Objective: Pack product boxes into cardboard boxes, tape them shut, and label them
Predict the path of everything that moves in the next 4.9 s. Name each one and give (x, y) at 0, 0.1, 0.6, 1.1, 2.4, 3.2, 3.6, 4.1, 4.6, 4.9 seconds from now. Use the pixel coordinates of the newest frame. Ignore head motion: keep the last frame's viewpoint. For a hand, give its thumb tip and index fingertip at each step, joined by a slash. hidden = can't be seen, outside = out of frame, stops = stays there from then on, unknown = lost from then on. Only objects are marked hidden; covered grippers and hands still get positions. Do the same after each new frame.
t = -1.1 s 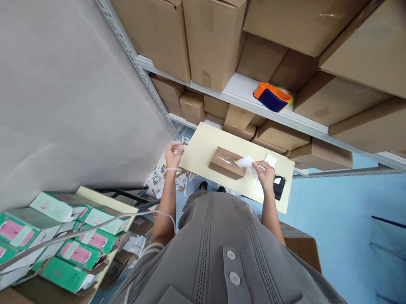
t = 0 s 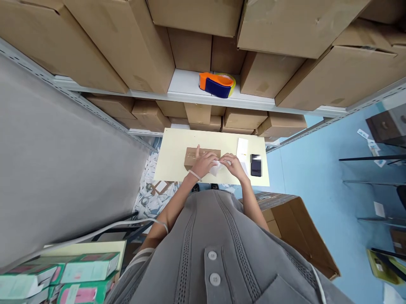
white adhesive label: (214, 168) (214, 167) (193, 157) (190, 158) (140, 143) (74, 172) (34, 197) outside (15, 204) (32, 176)
white label sheet: hidden hidden (243, 160) (238, 167) stops
glossy label backing paper: hidden hidden hidden hidden hidden (146, 137) (133, 140) (132, 130) (162, 167) (162, 167)
left hand: (217, 162)/(218, 163) (216, 161)/(216, 164) (189, 152)/(188, 155) (185, 148)/(181, 149) (140, 151)/(144, 149) (54, 192)/(65, 188) (3, 235)/(19, 229) outside (7, 215)/(18, 212) (43, 186)/(46, 184)
right hand: (220, 160)/(218, 164) (219, 160)/(217, 164) (251, 152)/(249, 154) (227, 145)/(226, 143) (138, 145)/(143, 148) (118, 141)/(124, 145) (105, 137)/(110, 140) (91, 132)/(94, 135) (94, 145)/(78, 137) (106, 148)/(110, 149)

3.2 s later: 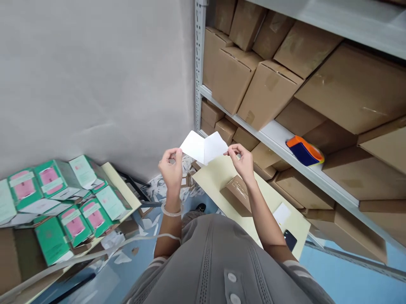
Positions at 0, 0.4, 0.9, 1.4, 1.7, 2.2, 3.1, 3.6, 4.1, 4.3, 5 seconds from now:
white adhesive label: (193, 147) (166, 145) (140, 147) (159, 142) (179, 135) (234, 161) (257, 191) (250, 193) (246, 191) stops
glossy label backing paper: (215, 146) (206, 142) (210, 135) (204, 173) stops
left hand: (180, 151)/(181, 152) (145, 155)/(148, 155) (136, 151)/(138, 152) (154, 146)/(155, 147) (178, 144)/(178, 143) (218, 159)/(219, 157) (248, 189)/(245, 184) (242, 189)/(239, 184) (240, 189)/(239, 185) stops
right hand: (230, 149)/(227, 151) (222, 140)/(220, 142) (212, 130)/(210, 132) (202, 136)/(198, 126) (207, 143)/(205, 143) (242, 145)/(230, 153) (275, 195)/(279, 189) (262, 195)/(262, 197) (260, 198)/(261, 198) (257, 196)/(258, 198) (257, 197)/(255, 197)

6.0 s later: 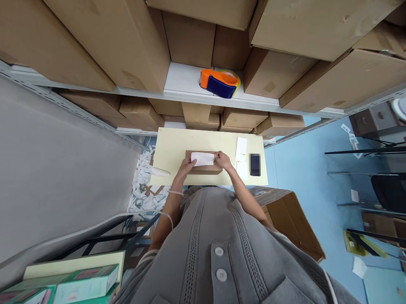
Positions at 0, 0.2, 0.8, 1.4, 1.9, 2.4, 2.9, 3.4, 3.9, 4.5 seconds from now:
left hand: (199, 160)/(197, 158) (199, 160)/(198, 159) (194, 160)/(196, 159) (197, 164)/(192, 160) (196, 165)/(191, 161) (194, 167)/(191, 162) (194, 168)/(190, 161) (194, 169)/(191, 162) (193, 170)/(191, 163) (193, 168)/(188, 164)

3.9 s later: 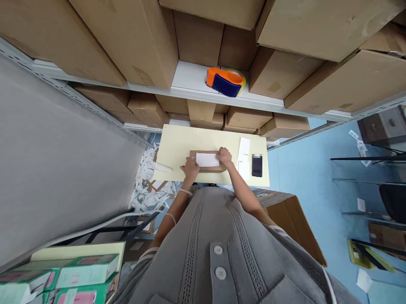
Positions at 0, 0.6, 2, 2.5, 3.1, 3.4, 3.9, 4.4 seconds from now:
small taped cardboard box: (208, 161) (208, 161) (208, 162) (208, 163) (207, 166) (219, 179) (282, 227) (301, 251)
white adhesive label: (207, 160) (207, 160) (208, 160) (207, 161) (207, 165) (220, 179) (287, 230) hidden
left hand: (195, 166)/(194, 160) (196, 165)/(191, 160) (197, 153)/(194, 152) (191, 164)/(192, 160) (191, 167)/(190, 161) (204, 179)/(202, 171) (270, 221)/(268, 209) (283, 227)/(282, 216)
right hand: (218, 155)/(218, 154) (217, 155)/(225, 156) (218, 166)/(222, 165) (218, 168)/(223, 165) (218, 172)/(224, 167) (231, 188)/(236, 184) (294, 248)/(298, 244) (308, 275)/(312, 274)

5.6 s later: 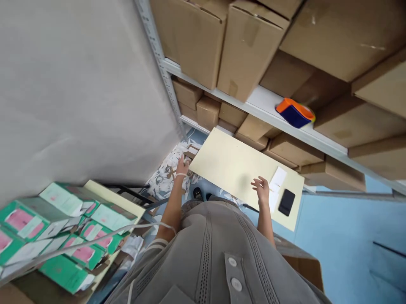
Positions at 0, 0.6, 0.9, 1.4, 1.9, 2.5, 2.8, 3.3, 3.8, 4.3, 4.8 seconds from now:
green product box: hidden (56, 204) (56, 204) (44, 204) (49, 200) (157, 176) (229, 186) (244, 181) (247, 176) stops
left hand: (189, 161)/(183, 155) (99, 279)/(75, 290) (84, 284)/(69, 287) (60, 279)/(62, 266) (59, 267)/(67, 253) (151, 198)/(149, 181) (225, 189)/(227, 180) (240, 179)/(239, 182) (239, 176)/(246, 169) (238, 171)/(244, 167) (239, 178)/(242, 178)
right hand: (256, 180)/(258, 177) (187, 143)/(189, 138) (124, 207)/(129, 194) (55, 215)/(58, 200) (60, 213)/(62, 190) (164, 179)/(163, 175) (232, 184)/(230, 183) (244, 180)/(241, 179) (245, 175)/(244, 179) (252, 180)/(254, 176) (246, 180)/(244, 179)

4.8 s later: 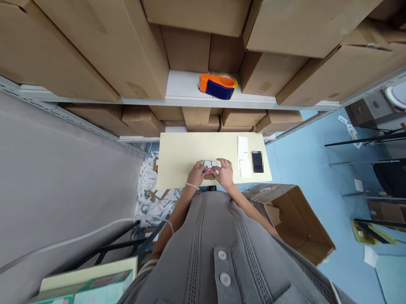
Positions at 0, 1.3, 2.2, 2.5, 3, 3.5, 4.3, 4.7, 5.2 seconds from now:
green product box: (209, 170) (201, 167) (194, 158) (197, 166) stops
pink tumbler: hidden (206, 164) (228, 151) (218, 151) (225, 153) (225, 148) (222, 154) (213, 155) (219, 157)
left hand: (206, 173)/(209, 171) (208, 172)/(203, 159) (198, 158)/(188, 142) (224, 165)/(219, 147) (221, 166)/(223, 145) (215, 151)/(210, 131) (198, 147)/(205, 140) (195, 147)/(193, 136) (197, 155)/(199, 143)
right hand: (212, 171)/(210, 171) (204, 167)/(206, 159) (238, 157)/(227, 157) (227, 159)/(216, 160) (240, 144)/(237, 142) (244, 146)/(238, 146) (238, 149)/(234, 154) (230, 149)/(221, 161) (241, 159)/(239, 149)

